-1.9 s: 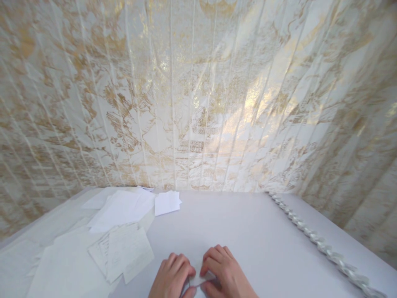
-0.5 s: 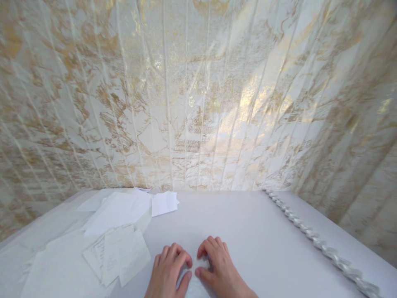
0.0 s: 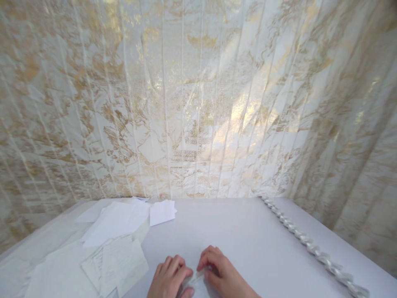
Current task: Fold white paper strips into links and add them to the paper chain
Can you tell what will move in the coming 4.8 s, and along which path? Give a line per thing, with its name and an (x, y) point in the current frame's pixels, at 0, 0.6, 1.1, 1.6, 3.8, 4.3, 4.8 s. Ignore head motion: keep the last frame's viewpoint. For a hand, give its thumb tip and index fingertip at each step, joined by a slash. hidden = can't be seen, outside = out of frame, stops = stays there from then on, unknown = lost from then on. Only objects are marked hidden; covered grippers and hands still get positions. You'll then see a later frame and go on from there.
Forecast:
small folded white paper: (195, 279) (191, 275) (192, 278) (191, 276) (193, 289) (193, 297) (190, 290)
left hand: (188, 287)/(190, 279) (182, 271)/(185, 281) (185, 281)/(190, 283) (184, 276)/(189, 283) unknown
right hand: (214, 281)/(198, 275) (199, 281)/(190, 276) (199, 282)/(189, 281) (200, 280)/(190, 282) (197, 289)/(180, 292) (193, 288)/(192, 295) (194, 287)/(191, 279)

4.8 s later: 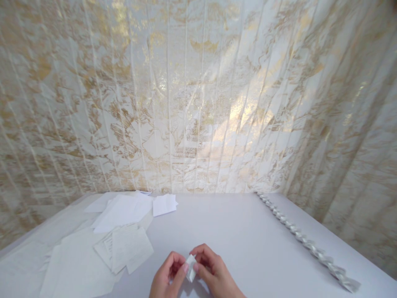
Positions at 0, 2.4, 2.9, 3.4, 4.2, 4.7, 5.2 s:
right hand: (194, 264)/(191, 260) (192, 261)/(197, 270) (196, 259)/(200, 269) (194, 261)/(192, 256) (197, 267)/(193, 271) (199, 272)/(188, 265) (195, 267)/(191, 271)

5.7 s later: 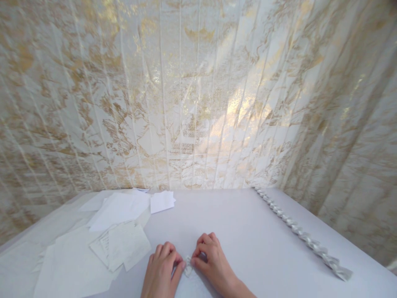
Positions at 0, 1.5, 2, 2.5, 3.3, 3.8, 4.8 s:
left hand: (182, 261)/(182, 269) (181, 268)/(186, 262) (183, 280)/(186, 276) (184, 266)/(185, 270) (177, 264)/(183, 265) (179, 269)/(183, 271) (178, 262)/(184, 265)
right hand: (195, 260)/(192, 263) (196, 266)/(190, 267) (196, 284)/(189, 271) (197, 262)/(194, 268) (201, 262)/(192, 263) (194, 268)/(193, 267) (200, 266)/(191, 263)

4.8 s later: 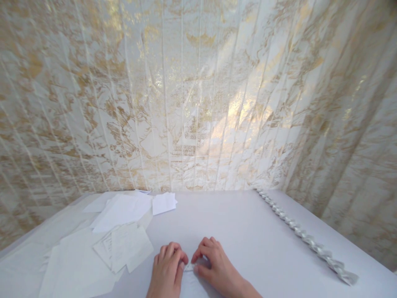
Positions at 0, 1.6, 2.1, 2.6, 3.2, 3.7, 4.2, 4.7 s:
small folded white paper: (190, 267) (192, 258) (191, 264) (189, 257) (191, 259) (190, 266) (192, 267) (196, 267)
left hand: (179, 264)/(186, 267) (187, 261)/(191, 254) (188, 256)/(190, 249) (188, 261)/(184, 238) (194, 259)/(186, 274) (197, 263)/(188, 277) (195, 268)/(190, 281) (192, 275)/(194, 268)
right hand: (202, 268)/(193, 265) (197, 262)/(191, 261) (198, 260)/(188, 262) (194, 252)/(193, 255) (193, 253)/(197, 263) (190, 260)/(196, 267) (193, 259)/(196, 266) (194, 255)/(196, 253)

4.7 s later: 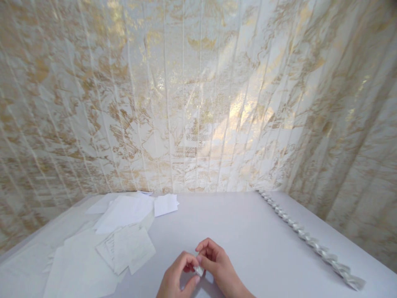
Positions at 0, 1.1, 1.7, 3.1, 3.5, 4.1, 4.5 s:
small folded white paper: (198, 269) (193, 265) (196, 261) (192, 270) (194, 264) stops
left hand: (195, 278)/(196, 271) (192, 261)/(188, 260) (195, 261)/(194, 268) (196, 262)/(194, 286) (198, 264)/(191, 284) (193, 258)/(189, 277) (194, 261)/(188, 280)
right hand: (196, 258)/(198, 255) (194, 260)/(197, 258) (195, 257)/(200, 263) (194, 266)/(198, 272) (195, 267)/(198, 260) (194, 262)/(199, 263) (192, 264)/(199, 268)

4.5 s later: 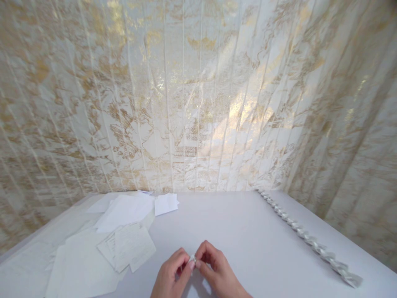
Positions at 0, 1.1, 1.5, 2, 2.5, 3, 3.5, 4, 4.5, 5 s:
small folded white paper: (192, 260) (192, 262) (193, 269) (194, 253) (192, 258) (195, 262) (194, 258) (192, 267) stops
left hand: (194, 259)/(188, 278) (193, 264)/(193, 264) (192, 266)/(193, 274) (185, 249)/(186, 257) (193, 258)/(191, 269) (193, 259)/(194, 276) (189, 254)/(192, 262) (183, 271)/(188, 260) (180, 262)/(188, 257) (178, 270)/(188, 258)
right hand: (193, 261)/(199, 266) (197, 261)/(195, 269) (198, 267)/(196, 273) (197, 247)/(203, 256) (196, 256)/(198, 258) (196, 260)/(200, 266) (197, 262)/(193, 259) (202, 267)/(193, 254) (202, 262)/(194, 253) (201, 269)/(190, 255)

